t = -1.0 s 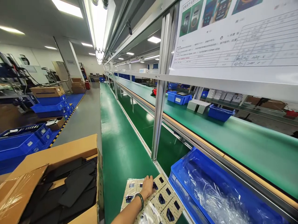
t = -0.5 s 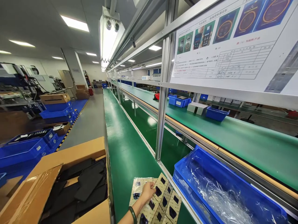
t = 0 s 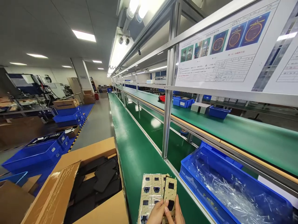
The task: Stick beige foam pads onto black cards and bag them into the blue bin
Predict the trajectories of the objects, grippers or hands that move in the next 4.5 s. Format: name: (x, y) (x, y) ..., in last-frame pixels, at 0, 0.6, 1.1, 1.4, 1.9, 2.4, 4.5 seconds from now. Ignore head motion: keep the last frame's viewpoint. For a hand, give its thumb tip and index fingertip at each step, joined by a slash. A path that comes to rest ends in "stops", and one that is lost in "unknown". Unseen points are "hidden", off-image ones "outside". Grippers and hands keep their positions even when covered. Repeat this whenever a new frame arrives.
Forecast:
stack of beige foam pads: (170, 196) (175, 213) (162, 195) (139, 187) (147, 198) (165, 211) (178, 191)
clear plastic wrapper: (170, 196) (177, 213) (192, 210) (243, 197) (241, 200) (247, 206) (247, 206)
left hand: (168, 199)/(173, 204) (171, 217)/outside (146, 179)/(153, 180) (138, 171)/(143, 172) (147, 177)/(155, 178) (162, 207)/(168, 199) unknown

